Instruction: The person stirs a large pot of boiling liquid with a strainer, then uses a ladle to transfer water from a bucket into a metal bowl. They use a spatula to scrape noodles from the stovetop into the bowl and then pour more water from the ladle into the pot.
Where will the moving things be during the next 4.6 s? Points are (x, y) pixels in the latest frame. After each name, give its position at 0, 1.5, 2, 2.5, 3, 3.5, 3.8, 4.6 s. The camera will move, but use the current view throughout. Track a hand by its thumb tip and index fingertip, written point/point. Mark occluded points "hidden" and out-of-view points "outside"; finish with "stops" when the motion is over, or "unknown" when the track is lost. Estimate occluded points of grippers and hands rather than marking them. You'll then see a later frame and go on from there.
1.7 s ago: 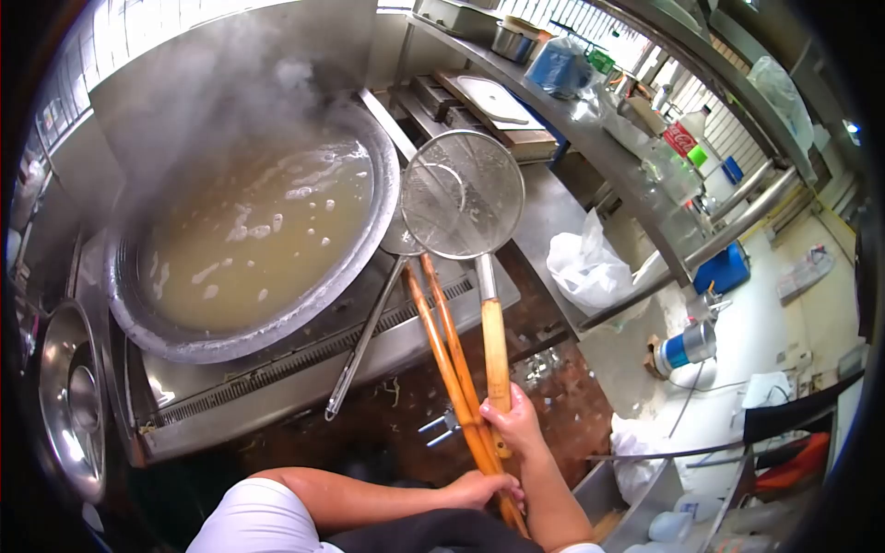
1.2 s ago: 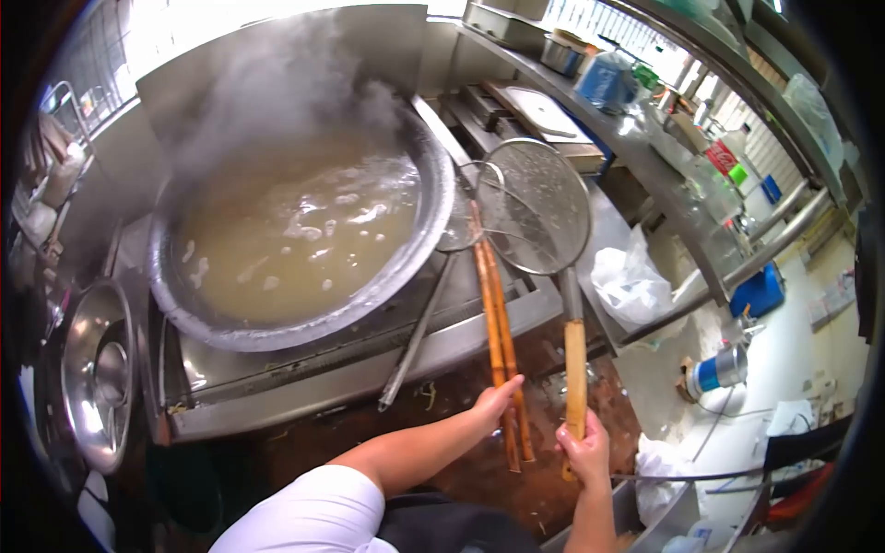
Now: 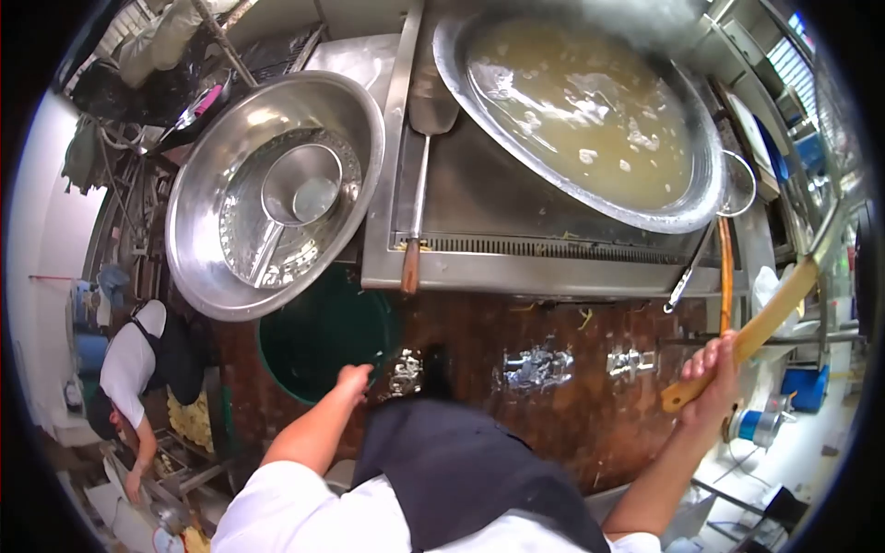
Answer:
large mesh strainer with wooden handle: (827, 207) (712, 434) (698, 464) (662, 475) (640, 437) (664, 443) (669, 458) (683, 472)
steel saucepan-shaped ladle: (297, 194) (322, 381) (308, 343) (344, 370) (564, 459) (641, 472) (664, 467) (630, 442)
left hand: (371, 364)/(370, 373) (299, 434)/(302, 426) (327, 378)/(324, 378) (316, 420)/(319, 408) (501, 497)/(505, 483) (587, 505)/(587, 490) (609, 499)/(612, 479) (572, 475)/(577, 454)
right hand: (733, 339)/(731, 332) (661, 479)/(656, 479) (636, 523)/(630, 522) (618, 487)/(613, 492) (599, 427)/(595, 424) (636, 444)/(632, 446) (652, 441)/(649, 430) (669, 478)/(666, 481)

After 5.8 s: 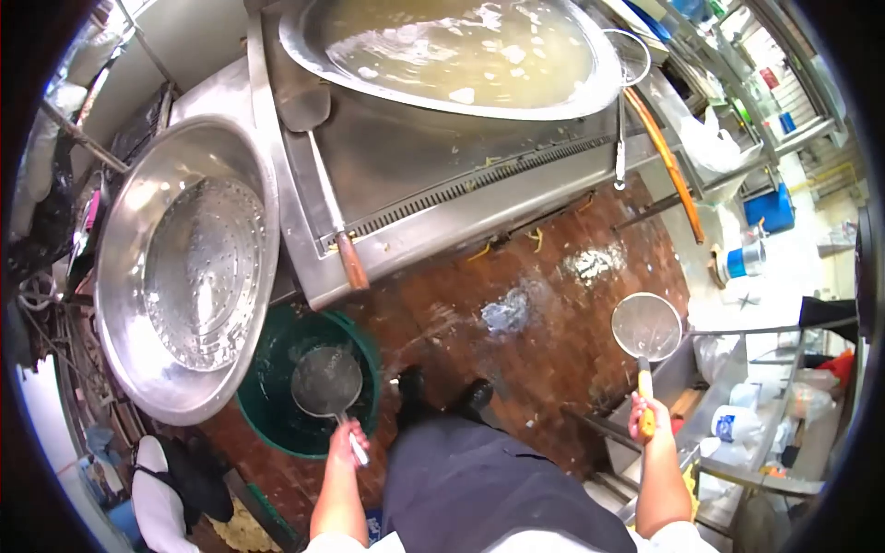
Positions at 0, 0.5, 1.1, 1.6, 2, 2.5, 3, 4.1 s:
large mesh strainer with wooden handle: (646, 340) (628, 328) (721, 353) (824, 245) (804, 63) outside hidden (434, 18)
steel saucepan-shaped ladle: (329, 387) (340, 435) (165, 253) (197, 229) (207, 217) stops
left hand: (354, 419)/(353, 420) (380, 522)/(377, 500) (202, 326)/(203, 314) (215, 271)/(217, 268) (226, 266)/(220, 264) (302, 304)/(313, 312) unknown
right hand: (645, 392)/(636, 391) (627, 363)/(618, 366) (694, 379)/(689, 379) (779, 329)/(773, 320) (752, 184)/(745, 191) (615, 56)/(618, 54) unknown

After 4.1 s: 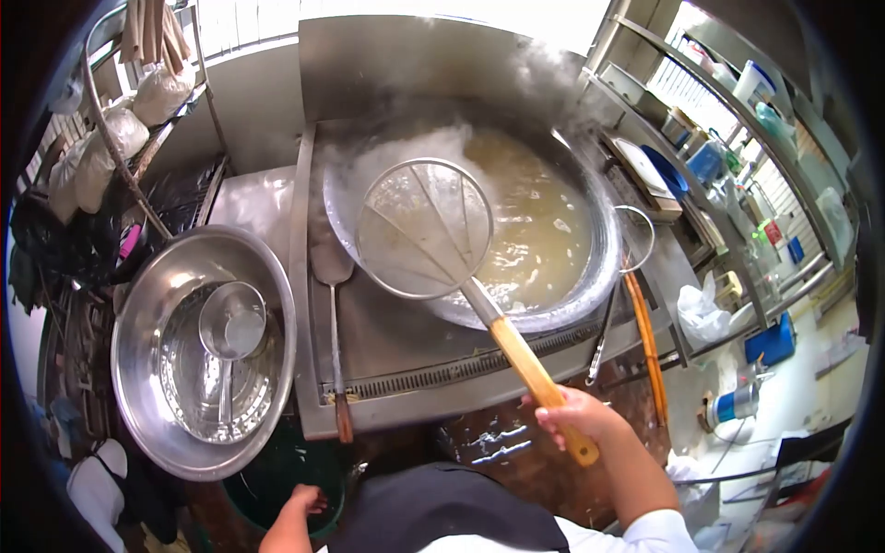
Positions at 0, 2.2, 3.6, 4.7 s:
large mesh strainer with wooden handle: (442, 252) hidden (426, 311) (495, 177)

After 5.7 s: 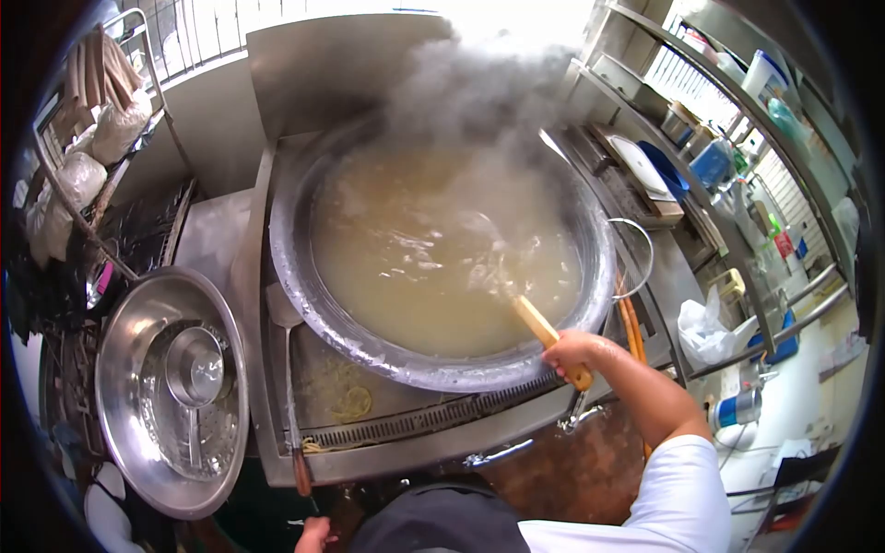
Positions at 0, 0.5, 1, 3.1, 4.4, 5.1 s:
large mesh strainer with wooden handle: (489, 268) (412, 319) (402, 355) (495, 181) (401, 336) (382, 385)
left hand: (327, 517)/(332, 518) (304, 517)/(311, 519) (297, 516)/(302, 519) (322, 524)/(326, 531) (298, 510)/(305, 512) (296, 508)/(300, 511)
right hand: (544, 356)/(551, 356) (506, 444)/(497, 438) (508, 533)/(505, 516) (524, 266)/(520, 270) (495, 523)/(492, 506) (503, 539)/(512, 523)

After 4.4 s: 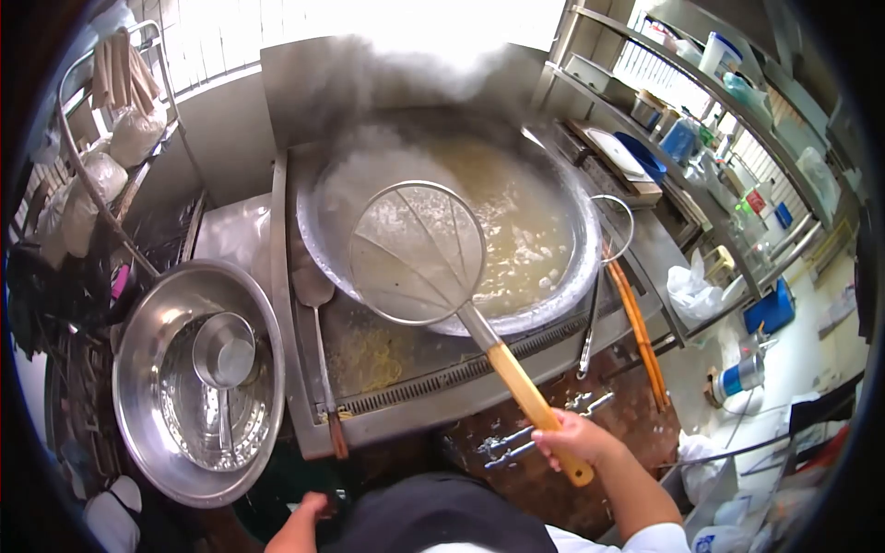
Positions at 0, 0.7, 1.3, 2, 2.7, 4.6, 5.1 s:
large mesh strainer with wooden handle: (434, 274) (416, 328) (459, 241) (522, 207) (451, 273) (568, 149) (499, 165)
left hand: (328, 494)/(335, 496) (326, 492)/(330, 495) (327, 494)/(331, 496) (350, 504)/(358, 510) (327, 501)/(334, 504) (338, 493)/(345, 500) unknown
right hand: (534, 435)/(528, 425) (541, 467)/(546, 452) (547, 415)/(547, 405) (569, 285)/(567, 288) (545, 379)/(532, 376) (578, 245)/(583, 246) unknown

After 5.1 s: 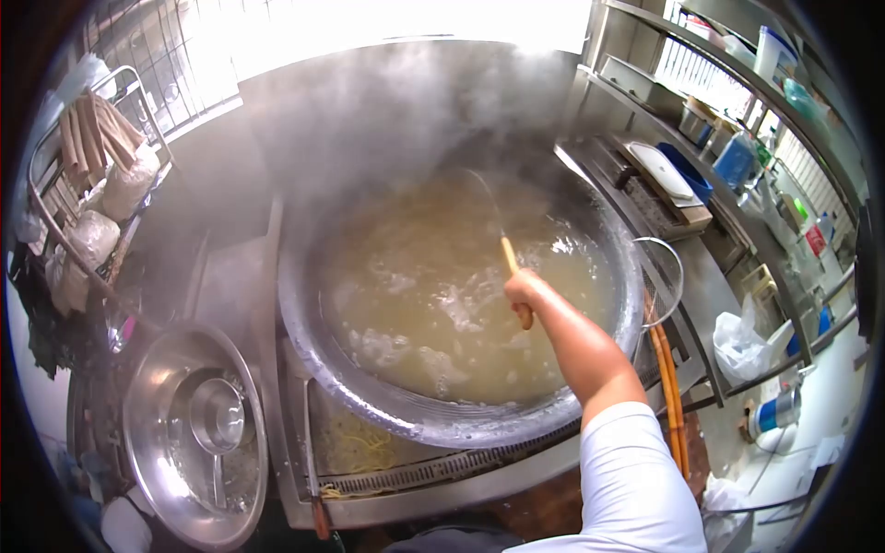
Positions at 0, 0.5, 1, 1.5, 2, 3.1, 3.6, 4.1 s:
large mesh strainer with wooden handle: (511, 227) (405, 262) (366, 380) (372, 426) (352, 427) (484, 276) (414, 362) (425, 416)

